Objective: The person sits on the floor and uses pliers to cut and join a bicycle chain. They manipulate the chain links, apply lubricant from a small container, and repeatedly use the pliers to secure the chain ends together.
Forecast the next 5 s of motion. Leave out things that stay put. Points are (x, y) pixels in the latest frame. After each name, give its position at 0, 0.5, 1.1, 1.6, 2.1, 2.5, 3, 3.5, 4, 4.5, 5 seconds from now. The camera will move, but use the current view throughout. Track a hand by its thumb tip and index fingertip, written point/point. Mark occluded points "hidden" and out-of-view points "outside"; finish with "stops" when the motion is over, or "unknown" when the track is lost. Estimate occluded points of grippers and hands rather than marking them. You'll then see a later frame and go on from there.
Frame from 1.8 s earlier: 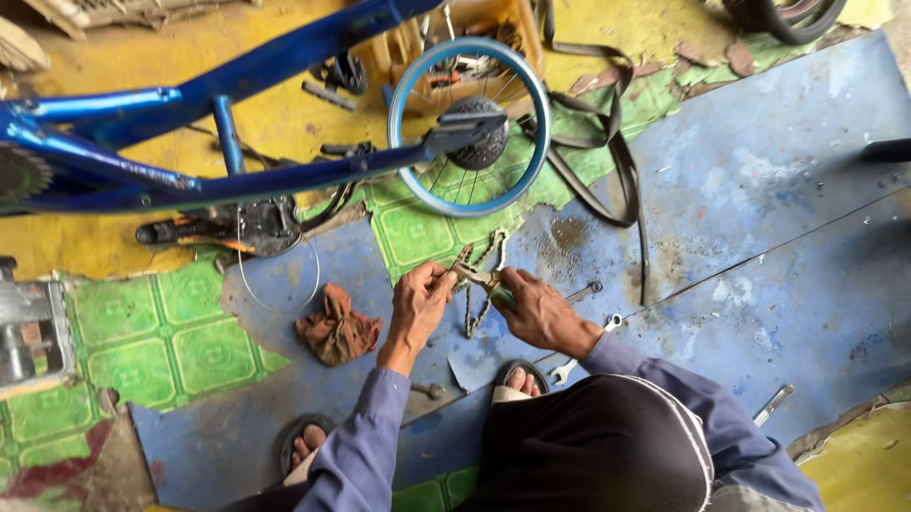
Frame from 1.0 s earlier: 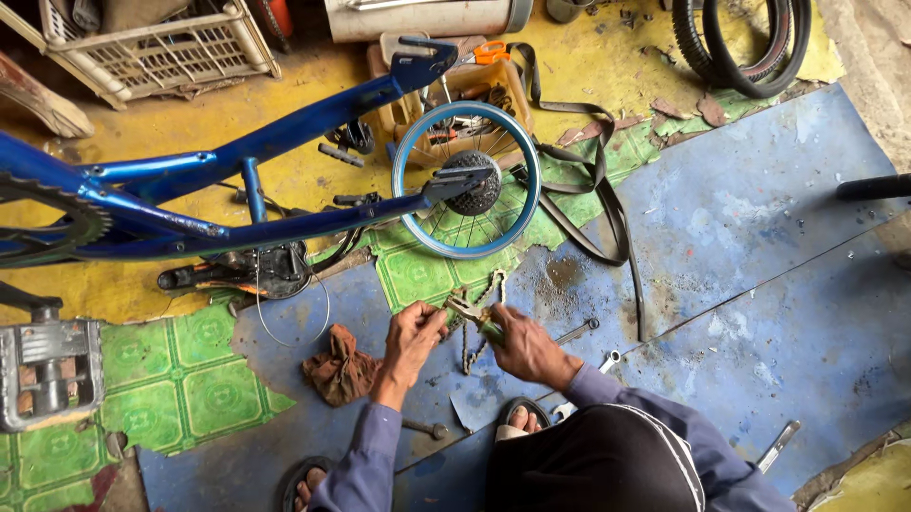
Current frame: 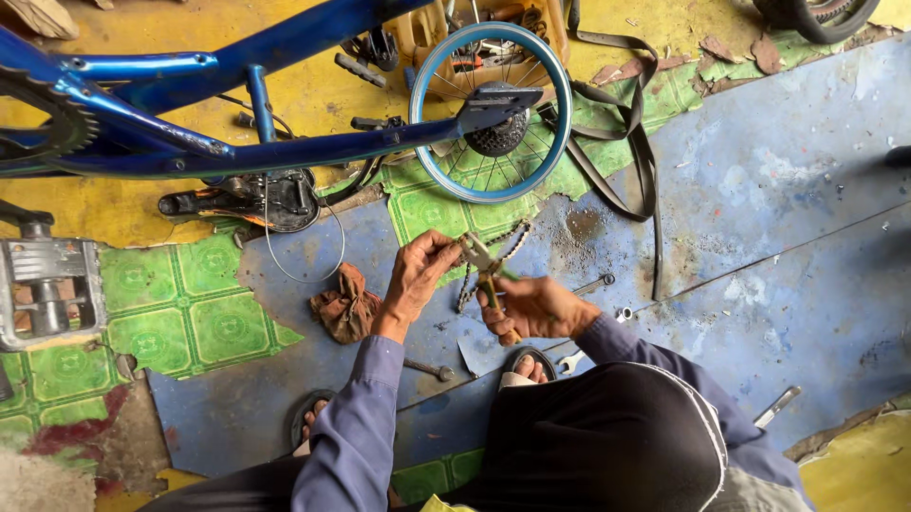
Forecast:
green-handled pliers: (488, 269) (487, 268) (482, 271) (486, 264) (484, 256) (484, 258) (486, 260) (482, 271) (472, 278) (471, 273) (478, 267)
bicycle chain: (477, 257) (476, 252) (473, 251) (472, 260) (470, 256) (463, 259) (462, 258) (457, 256) stops
left hand: (454, 251)/(454, 254) (454, 249)/(453, 257) (449, 254)/(447, 260) (445, 254)/(442, 260) (445, 252)/(442, 261) (442, 253)/(438, 260) (444, 251)/(442, 259) (443, 245)/(449, 248) (435, 250)/(442, 243) stops
right hand: (499, 292)/(485, 299) (493, 284)/(484, 294) (491, 282)/(480, 301) (487, 284)/(485, 274) (497, 269)/(497, 253) (487, 271)/(497, 260) (488, 274)/(495, 265) (480, 298)/(473, 295) (482, 279)/(457, 292) (475, 277)/(455, 287) (481, 277)/(466, 285)

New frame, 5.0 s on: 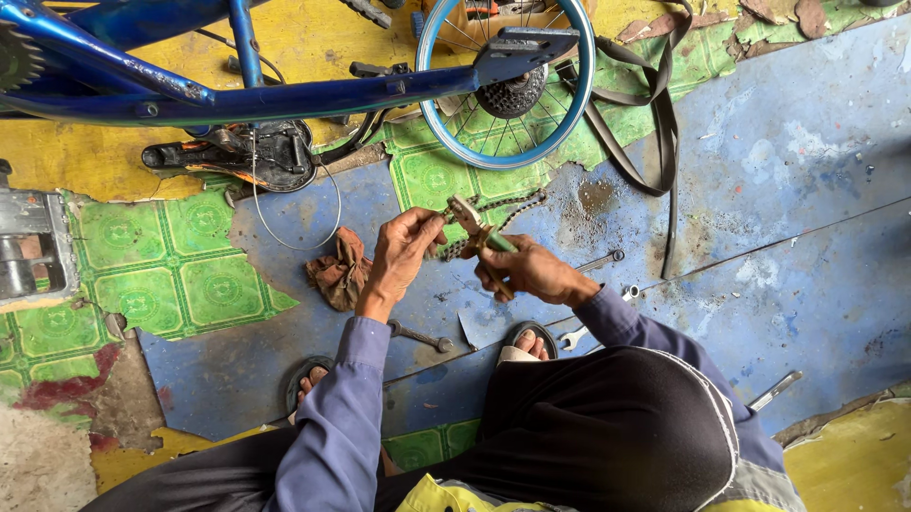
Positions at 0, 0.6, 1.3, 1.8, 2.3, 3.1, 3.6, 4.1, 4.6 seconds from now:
green-handled pliers: (484, 238) (494, 217) (494, 221) (586, 170) (621, 184) (681, 207) (774, 485) outside hidden
bicycle chain: (455, 223) (459, 222) (471, 215) (480, 203) (504, 194) (577, 164) (757, 260) outside hidden
left hand: (440, 222)/(447, 225) (443, 218)/(454, 218) (451, 215)/(461, 219) (455, 186)/(461, 203) (438, 171)/(440, 158) (590, 217)/(579, 250) (798, 328)/(726, 411) outside unknown
right hand: (487, 249)/(471, 256) (493, 237)/(485, 238) (492, 243)/(489, 247) (584, 192)/(555, 199) (520, 255)/(522, 246) (644, 206)/(629, 212) (724, 483)/(689, 503) outside unknown

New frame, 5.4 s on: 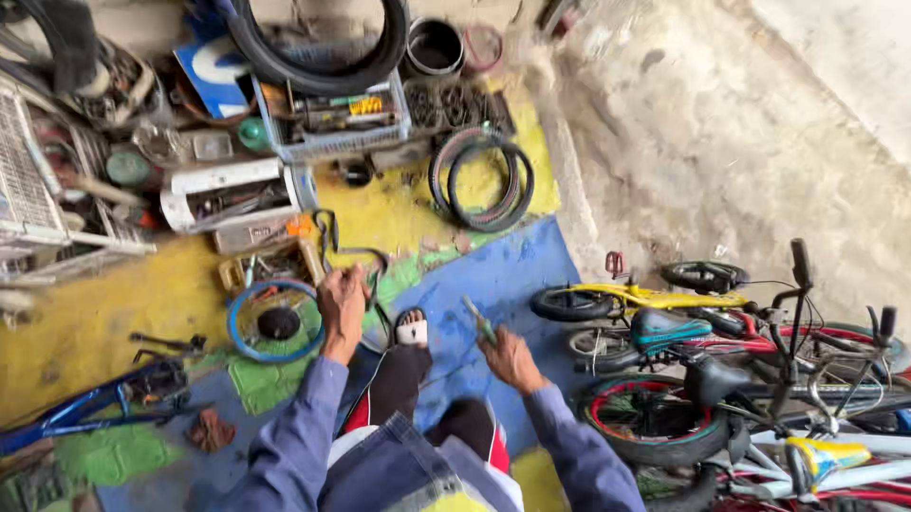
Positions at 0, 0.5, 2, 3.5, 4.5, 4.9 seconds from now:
green-handled pliers: (483, 326) (471, 233) (400, 209) (407, 214) stops
bicycle chain: (369, 284) (376, 226) (373, 212) stops
small red-handled brush: hidden hidden hidden (371, 155) (384, 180) (385, 199)
left hand: (358, 258)/(366, 270) (360, 214)/(370, 232) (351, 190)/(358, 200) (355, 208)/(362, 212) (347, 204)/(374, 203) (345, 204)/(372, 203)
right hand: (469, 327)/(487, 328) (454, 261)/(454, 240) (397, 214)/(408, 202) (366, 161)/(365, 160) (375, 187)/(377, 186) (379, 208)/(379, 208)

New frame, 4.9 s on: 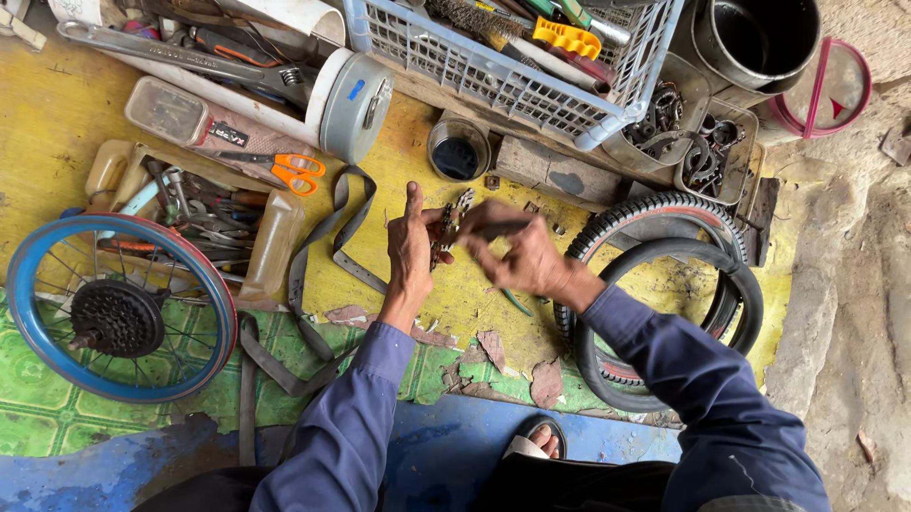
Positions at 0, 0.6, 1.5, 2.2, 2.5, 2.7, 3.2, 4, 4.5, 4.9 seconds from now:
bicycle chain: (447, 228) (446, 233) (452, 254) (461, 254) (463, 247) (457, 258) (457, 256) (458, 255) (456, 250) (453, 240)
small red-handled brush: (491, 228) (515, 192) (489, 158) (489, 158) (489, 158) (489, 158) (489, 158) (489, 158) (489, 158) (496, 152)
left hand: (410, 184)/(455, 216) (411, 189)/(454, 218) (466, 241)/(467, 253) (469, 240)/(459, 245) (464, 241)/(460, 242) (464, 245)/(464, 245) (471, 243)/(467, 249) (463, 242)/(463, 248) (451, 241)/(457, 245) (432, 246)/(443, 249)
right hand: (469, 236)/(468, 237) (491, 189)/(486, 191) (493, 236)/(479, 240) (489, 237)/(482, 233) (488, 237)/(482, 239) (488, 236)/(481, 236) (490, 240)/(478, 238) (484, 235)/(479, 235) (478, 224)/(471, 216) (487, 148)/(496, 147)

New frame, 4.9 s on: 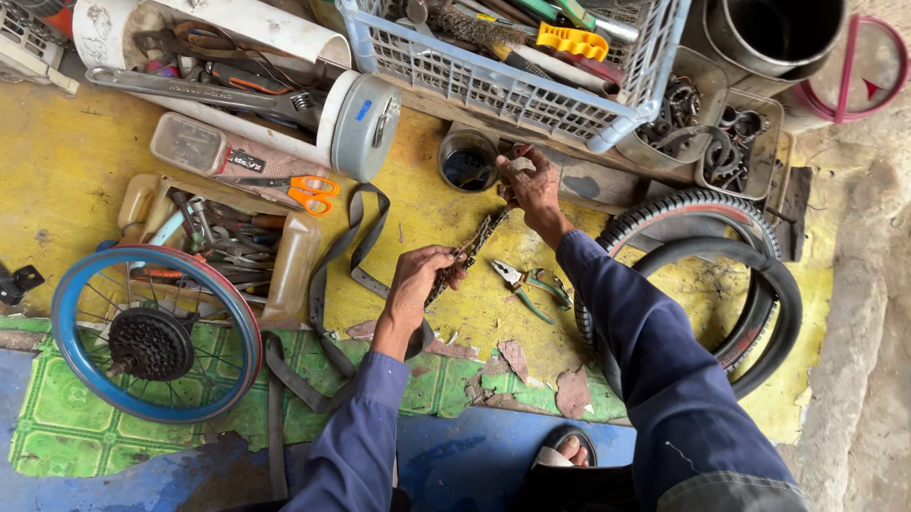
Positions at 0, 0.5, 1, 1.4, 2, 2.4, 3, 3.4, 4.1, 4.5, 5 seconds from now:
bicycle chain: (468, 250) (462, 252) (460, 258) (453, 262) (451, 259) (446, 260) (443, 263) (440, 262) (442, 259) (464, 266) (475, 268)
small red-handled brush: (507, 159) (520, 150) (515, 202) (502, 207) (503, 204) (496, 209) (501, 188) (492, 194) (481, 186) (451, 177) (451, 177)
left hand: (447, 258)/(459, 260) (446, 255)/(458, 255) (449, 241)/(465, 247) (443, 244)/(455, 251) (440, 253)/(444, 267) (434, 259)/(440, 264) (429, 256)/(436, 260) (425, 259)/(432, 264) (429, 252)/(444, 253) (466, 252)/(469, 257) (484, 247)/(482, 257)
right hand: (498, 156)/(507, 155) (508, 143)/(503, 145) (518, 185)/(524, 197) (505, 188)/(509, 199) (501, 185)/(505, 203) (500, 189)/(501, 207) (500, 179)/(499, 193) (489, 181)/(495, 193) (491, 201)/(487, 201) (493, 248)/(483, 249) (502, 251)/(498, 251)

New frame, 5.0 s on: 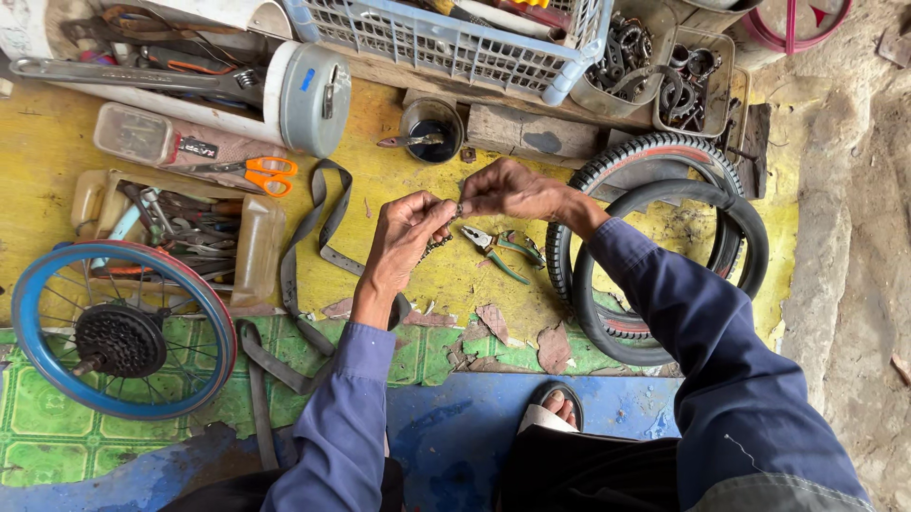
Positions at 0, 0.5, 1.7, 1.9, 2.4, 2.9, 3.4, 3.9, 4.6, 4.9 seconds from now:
bicycle chain: (443, 230) (446, 221) (447, 223) (444, 226) (447, 212) (439, 232) (447, 223) (444, 221) (444, 213) (446, 209)
left hand: (449, 207)/(448, 218) (430, 195)/(435, 203) (443, 204)/(447, 212) (443, 207)/(446, 218) (446, 208)/(439, 222) (441, 213)/(447, 219) (443, 211)/(448, 216) (438, 213)/(439, 220) (414, 198)/(422, 209) (437, 202)/(446, 207)
right hand: (468, 211)/(465, 212) (466, 194)/(461, 201) (470, 202)/(466, 202) (465, 210)/(455, 205) (459, 204)/(468, 207) (455, 212)/(452, 216) (468, 195)/(462, 194) (458, 208)/(458, 207) (472, 190)/(469, 197) (459, 188)/(454, 196)

